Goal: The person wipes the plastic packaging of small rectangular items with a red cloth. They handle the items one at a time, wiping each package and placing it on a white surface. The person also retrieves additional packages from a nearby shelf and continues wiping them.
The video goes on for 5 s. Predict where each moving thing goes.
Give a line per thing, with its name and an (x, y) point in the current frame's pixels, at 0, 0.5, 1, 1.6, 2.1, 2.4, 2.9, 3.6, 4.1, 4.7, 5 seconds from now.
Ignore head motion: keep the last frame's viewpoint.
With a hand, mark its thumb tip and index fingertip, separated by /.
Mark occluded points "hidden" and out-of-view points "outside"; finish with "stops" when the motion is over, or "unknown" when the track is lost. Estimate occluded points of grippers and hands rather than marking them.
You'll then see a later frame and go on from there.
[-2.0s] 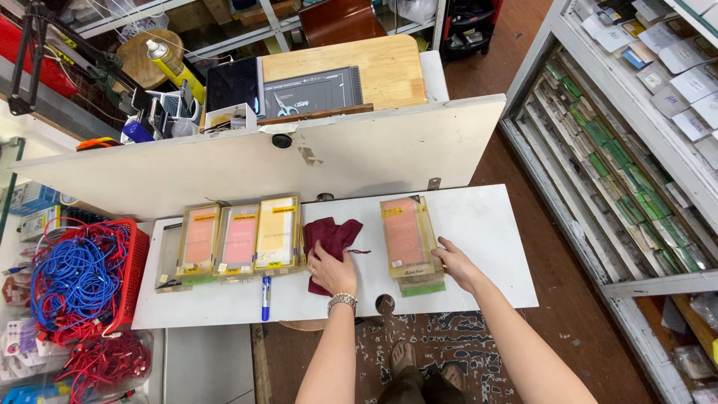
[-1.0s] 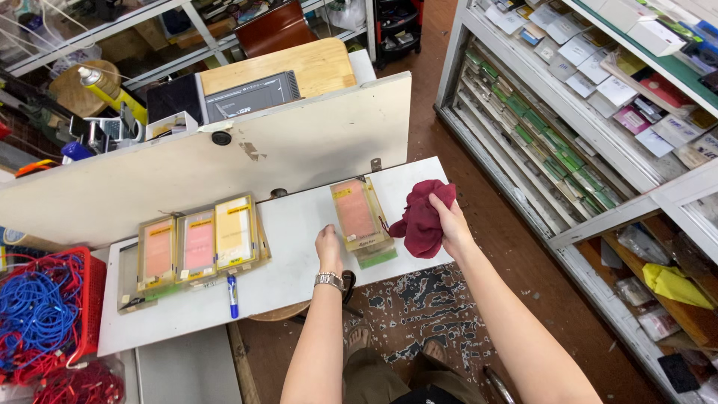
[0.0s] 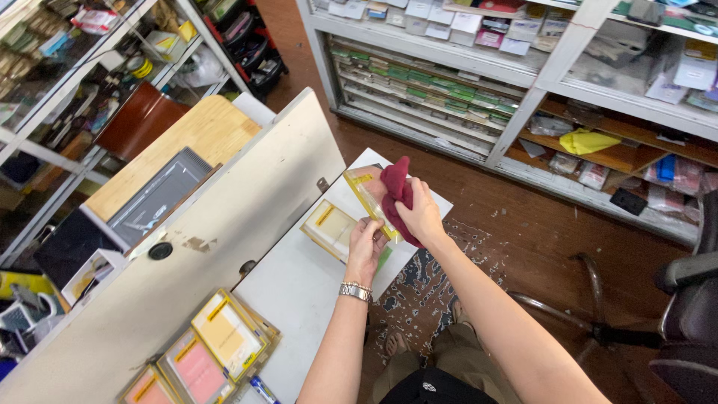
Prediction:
dark red cloth: (398, 196) (455, 188) (492, 182) (482, 172) (484, 147) (549, 167) (501, 161) (494, 161) (503, 179) (495, 171) (486, 159)
salmon phone case in yellow-edged package: (374, 196) (433, 182) (475, 176) (479, 193) (509, 198) (515, 202) (527, 213) (512, 219) (497, 206) (504, 206) (510, 211)
left hand: (380, 220)/(379, 219) (426, 209)/(423, 205) (448, 194)/(449, 194) (463, 204)/(460, 179) (479, 211)/(472, 195) (474, 222)/(469, 207) (494, 218)/(490, 203) (479, 215)/(475, 202) (469, 201)/(466, 202) (479, 203)/(474, 186) (486, 201)/(481, 187)
right hand: (397, 203)/(407, 184) (448, 191)/(462, 179) (482, 187)/(502, 164) (473, 188)/(479, 165) (491, 144)/(500, 136) (547, 139)/(561, 136) (509, 159)/(516, 148) (497, 157)/(497, 145) (494, 178)/(508, 150) (498, 157)/(508, 149) (497, 153)/(500, 144)

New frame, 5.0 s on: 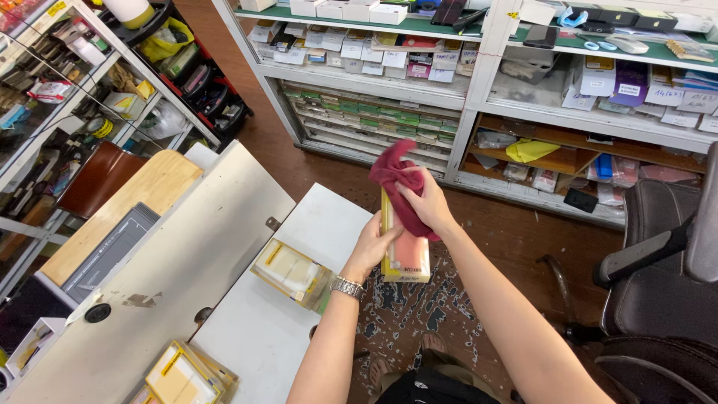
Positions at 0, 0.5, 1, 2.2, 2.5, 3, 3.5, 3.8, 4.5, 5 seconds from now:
dark red cloth: (402, 186) (360, 214) (419, 191) (411, 258) (405, 243) (374, 217) (370, 214) (314, 266) (270, 287) (331, 242)
salmon phone case in yellow-edged package: (405, 238) (327, 207) (359, 217) (390, 218) (339, 209) (359, 230) (353, 240) (288, 278) (244, 325) (244, 332)
left hand: (401, 227)/(399, 213) (345, 209)/(342, 198) (349, 221)/(352, 218) (378, 215)/(368, 214) (329, 209)/(321, 211) (350, 221)/(350, 219) (335, 236)/(332, 225) (271, 275)/(259, 273) (228, 328)/(211, 329) (288, 277)/(292, 285)
right hand: (410, 180)/(414, 171) (372, 228)/(373, 208) (423, 184)/(428, 175) (409, 206)/(391, 212) (413, 208)/(399, 212) (374, 218)/(386, 202) (362, 208)/(376, 198) (302, 254)/(313, 244) (255, 270)/(262, 265) (324, 224)/(332, 218)

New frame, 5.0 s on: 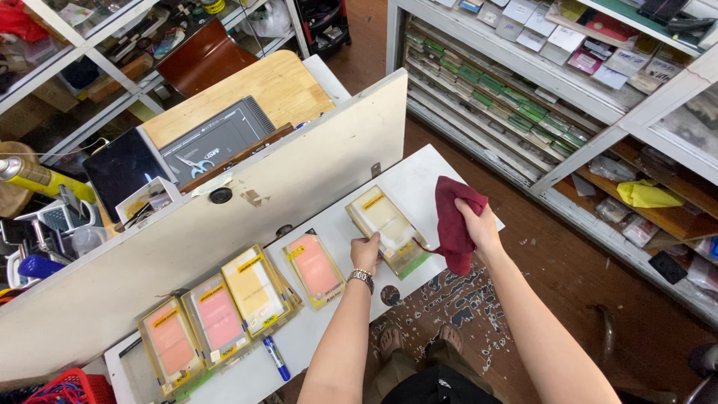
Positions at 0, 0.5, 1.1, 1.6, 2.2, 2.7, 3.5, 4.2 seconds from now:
dark red cloth: (455, 221) (459, 223) (600, 220) (627, 236) (579, 207) (538, 199) (594, 208) (578, 214)
cream phone case in yellow-edged package: (381, 220) (405, 204) (491, 196) (518, 208) (496, 211) (531, 213) (541, 257) (518, 228)
left hand: (378, 233)/(377, 242) (412, 220)/(408, 218) (492, 215)/(483, 211) (508, 216)/(509, 215) (498, 221)/(501, 215) (523, 224)/(522, 216) (534, 259)/(526, 246) (508, 225)/(502, 219)
right hand: (459, 200)/(463, 196) (459, 212)/(463, 204) (611, 211)/(627, 206) (642, 222)/(659, 219) (586, 208)/(613, 199) (543, 235)/(563, 200) (595, 194)/(605, 189) (591, 200)/(573, 196)

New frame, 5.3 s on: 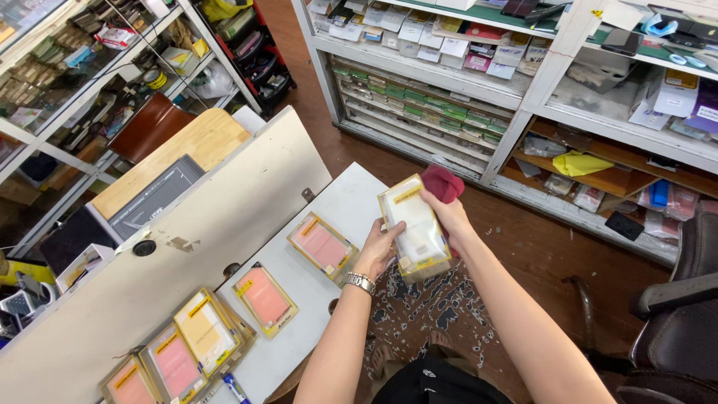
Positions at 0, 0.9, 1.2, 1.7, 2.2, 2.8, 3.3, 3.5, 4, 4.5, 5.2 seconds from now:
dark red cloth: (443, 189) (412, 209) (379, 214) (426, 212) (420, 192) (449, 192) (455, 204) (431, 205) (314, 266) (338, 222) (357, 240)
cream phone case in yellow-edged package: (414, 228) (381, 223) (374, 233) (373, 198) (377, 191) (391, 193) (392, 199) (365, 218) (280, 284) (268, 292) (269, 299)
pink phone case in yellow-edged package: (322, 245) (322, 245) (322, 245) (322, 245) (322, 245) (322, 245) (322, 245) (322, 245) (322, 245) (322, 245) (322, 230)
left hand: (400, 224)/(394, 219) (358, 197)/(387, 197) (347, 201)/(374, 199) (353, 205)/(360, 203) (377, 206)/(363, 196) (387, 206)/(375, 196) (375, 213)/(379, 207) (347, 225)/(352, 222) (268, 289)/(254, 289) (265, 287)/(243, 284) (325, 242)/(327, 241)
right hand: (424, 192)/(422, 195) (410, 196)/(409, 188) (386, 207)/(377, 206) (412, 204)/(411, 191) (414, 202)/(423, 186) (444, 183)/(462, 176) (462, 183)/(463, 178) (439, 189)/(424, 191) (303, 272)/(303, 250) (326, 215)/(334, 204) (347, 230)/(357, 220)

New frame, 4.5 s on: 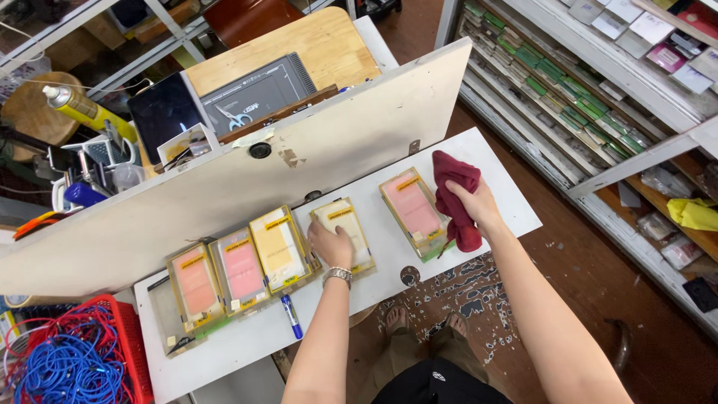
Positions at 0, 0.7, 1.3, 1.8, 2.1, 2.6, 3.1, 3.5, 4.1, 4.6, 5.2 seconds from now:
dark red cloth: (457, 196) (463, 220) (540, 205) (551, 192) (531, 202) (544, 194) (635, 202) (595, 215) (642, 200) (585, 192) (606, 199)
pink phone case in yellow-edged package: (413, 209) (421, 193) (494, 189) (492, 169) (474, 181) (487, 186) (542, 189) (505, 171) (503, 182) (553, 225) (563, 253)
left hand: (339, 229)/(319, 219) (417, 207)/(417, 206) (470, 203)/(476, 201) (487, 197)/(486, 191) (482, 199)/(488, 199) (482, 200)/(487, 202) (510, 202)/(517, 197) (498, 193)/(498, 179) (498, 200)/(497, 196) (521, 234)/(525, 229) (528, 248)/(525, 250)
right hand: (450, 185)/(456, 173) (459, 207)/(467, 197) (541, 196)/(556, 187) (536, 215)/(558, 193) (531, 219)/(555, 196) (549, 207)/(574, 193) (660, 189)/(657, 179) (620, 212)/(610, 193) (625, 189)/(644, 170) (584, 184)/(599, 166) (612, 171)/(611, 161)

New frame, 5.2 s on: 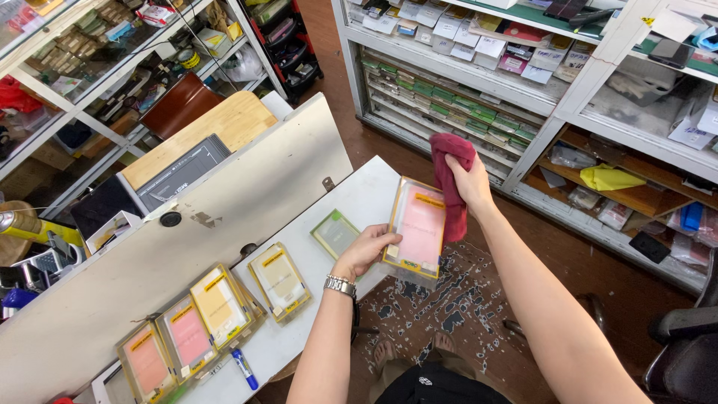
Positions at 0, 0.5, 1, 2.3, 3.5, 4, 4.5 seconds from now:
dark red cloth: (452, 180) (406, 197) (424, 203) (410, 201) (315, 267) (380, 219) (381, 229)
pink phone case in yellow-edged package: (417, 230) (415, 248) (407, 254) (366, 204) (284, 273) (276, 282) (276, 282)
left hand: (400, 235)/(403, 238) (403, 241)/(402, 243) (401, 233)/(400, 236) (346, 210)/(358, 201) (262, 278)/(248, 272) (308, 253)/(304, 249) (337, 235)/(341, 235)
right hand: (443, 157)/(446, 150) (403, 192)/(412, 175) (424, 197)/(418, 188) (425, 183)/(408, 182) (296, 275)/(302, 260) (359, 224)/(373, 210) (373, 223)/(377, 222)

